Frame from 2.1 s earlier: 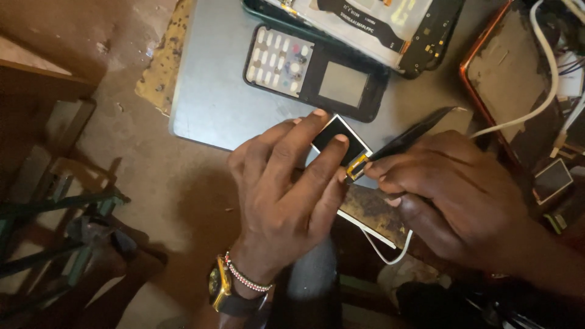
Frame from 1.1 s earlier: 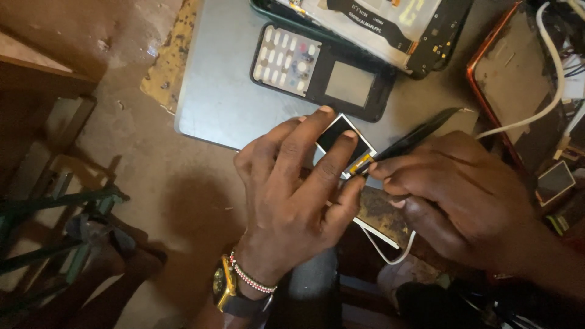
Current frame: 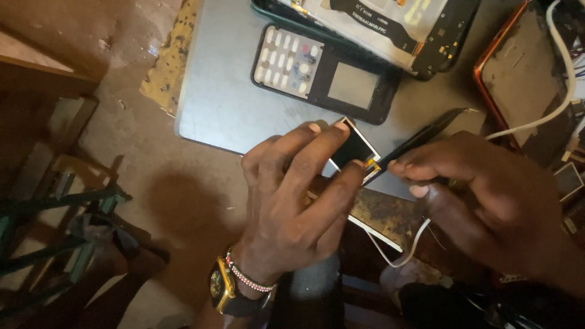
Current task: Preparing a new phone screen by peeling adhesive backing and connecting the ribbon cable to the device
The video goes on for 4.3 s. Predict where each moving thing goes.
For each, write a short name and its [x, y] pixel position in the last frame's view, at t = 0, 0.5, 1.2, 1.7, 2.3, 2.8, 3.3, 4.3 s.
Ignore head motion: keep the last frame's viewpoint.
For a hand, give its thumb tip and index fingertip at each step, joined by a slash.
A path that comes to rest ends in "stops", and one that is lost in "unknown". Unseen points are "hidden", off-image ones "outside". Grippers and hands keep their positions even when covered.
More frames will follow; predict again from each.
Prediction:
small phone LCD screen with ribbon cable: [351, 148] [352, 152] [336, 180] [351, 205] [354, 198] [360, 194] [363, 183] [369, 181]
left hand: [345, 180]/[360, 166] [336, 180]/[358, 158] [346, 173]/[360, 159] [342, 211]/[340, 196] [382, 246]/[341, 187] [381, 241]/[348, 178] [387, 236]/[360, 162] [391, 212]/[372, 166]
right hand: [428, 183]/[401, 166] [416, 194]/[391, 181] [434, 180]/[410, 176] [375, 201]/[372, 197] [390, 191]/[387, 212] [400, 190]/[386, 203] [401, 181]/[396, 187] [404, 187]/[394, 188]

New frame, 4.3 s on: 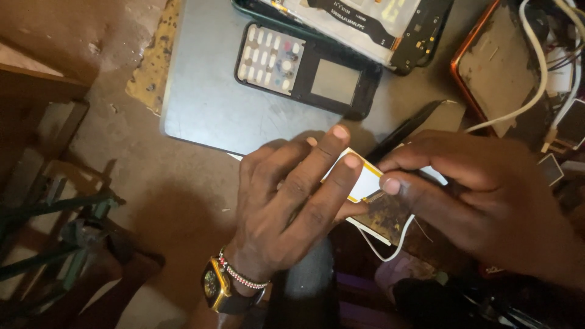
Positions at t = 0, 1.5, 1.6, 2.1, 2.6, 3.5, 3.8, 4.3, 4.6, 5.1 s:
small phone LCD screen with ribbon cable: [353, 175] [342, 141] stops
black curved tweezers: [399, 134] [399, 133] [401, 132] [402, 146] stops
left hand: [375, 205]/[353, 161] [338, 166]/[333, 129] [339, 166]/[335, 128] [330, 166]/[347, 141] [331, 167]/[347, 142] [329, 167]/[350, 138] [329, 167]/[348, 139] [329, 164]/[348, 140] [329, 168]/[347, 146] [329, 168]/[351, 159]
right hand: [387, 180]/[378, 182] [382, 161]/[380, 141] [388, 159]/[386, 137] [395, 162]/[389, 147] [415, 186]/[392, 168] [372, 173]/[364, 163] [370, 172]/[361, 166] [371, 177]/[363, 170] stops

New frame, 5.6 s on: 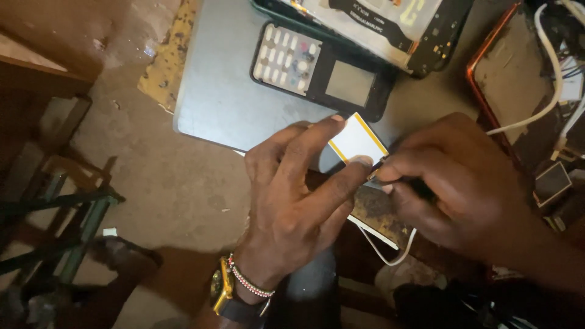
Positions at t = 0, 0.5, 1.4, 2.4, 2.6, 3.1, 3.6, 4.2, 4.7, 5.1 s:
black curved tweezers: [416, 147] [416, 147] [403, 166] [411, 151] [412, 148] [410, 140] [411, 139] [403, 137] [403, 137] hidden
left hand: [345, 170]/[366, 161] [358, 172]/[363, 164] [350, 175]/[349, 127] [345, 179]/[361, 154] [350, 179]/[361, 154] [349, 170]/[360, 144] [349, 171]/[361, 148] [349, 163]/[358, 148] [357, 170]/[369, 172] [360, 174]/[371, 173]
right hand: [390, 178]/[383, 169] [408, 167]/[397, 164] [405, 149]/[382, 120] [436, 158]/[425, 152] [434, 155]/[426, 150] [434, 146]/[430, 145] [434, 148]/[430, 140] [397, 172]/[378, 156] [410, 156]/[396, 142] [402, 161]/[394, 145]

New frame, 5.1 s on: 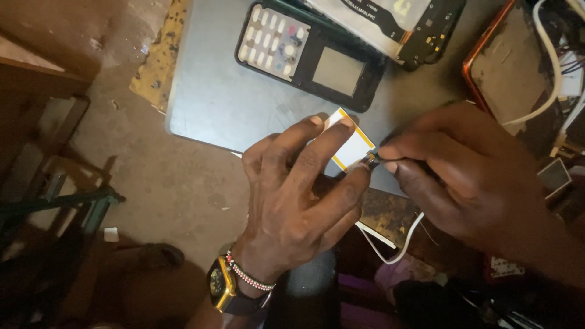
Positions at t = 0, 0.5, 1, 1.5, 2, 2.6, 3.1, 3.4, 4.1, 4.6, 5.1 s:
right hand: [395, 161]/[388, 145] [392, 161]/[380, 150] stops

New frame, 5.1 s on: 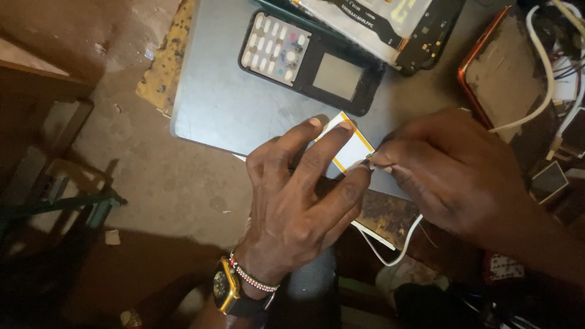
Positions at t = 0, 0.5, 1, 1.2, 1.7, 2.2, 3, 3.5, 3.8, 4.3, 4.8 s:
right hand: [393, 162]/[378, 156] [397, 163]/[381, 155] [394, 158]/[385, 151] [397, 160]/[383, 155] [396, 162]/[383, 156] [395, 160]/[380, 155] [395, 160]/[380, 155] [398, 155]/[389, 149] [399, 154]/[391, 146] [389, 160]/[388, 148] [373, 159]/[384, 153]

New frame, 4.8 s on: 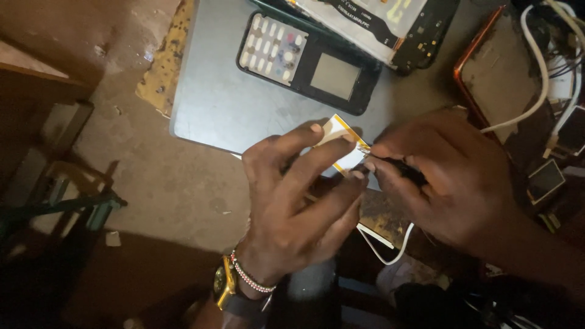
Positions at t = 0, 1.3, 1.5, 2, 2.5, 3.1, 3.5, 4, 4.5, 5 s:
left hand: [354, 183]/[357, 180] [342, 162]/[344, 157] [343, 163]/[344, 157] [343, 161]/[344, 156] [340, 174]/[347, 157] [341, 178]/[347, 167] [344, 176]/[351, 172] [349, 180]/[351, 179] [345, 180]/[346, 179] [347, 186]/[345, 174]
right hand: [371, 158]/[381, 152] [371, 158]/[379, 150] [378, 160]/[385, 148] [383, 173]/[360, 166] [375, 175]/[364, 168] [388, 171]/[382, 155] [385, 170]/[378, 156] [391, 174]/[374, 159] [388, 177]/[367, 160] [382, 181]/[367, 162]

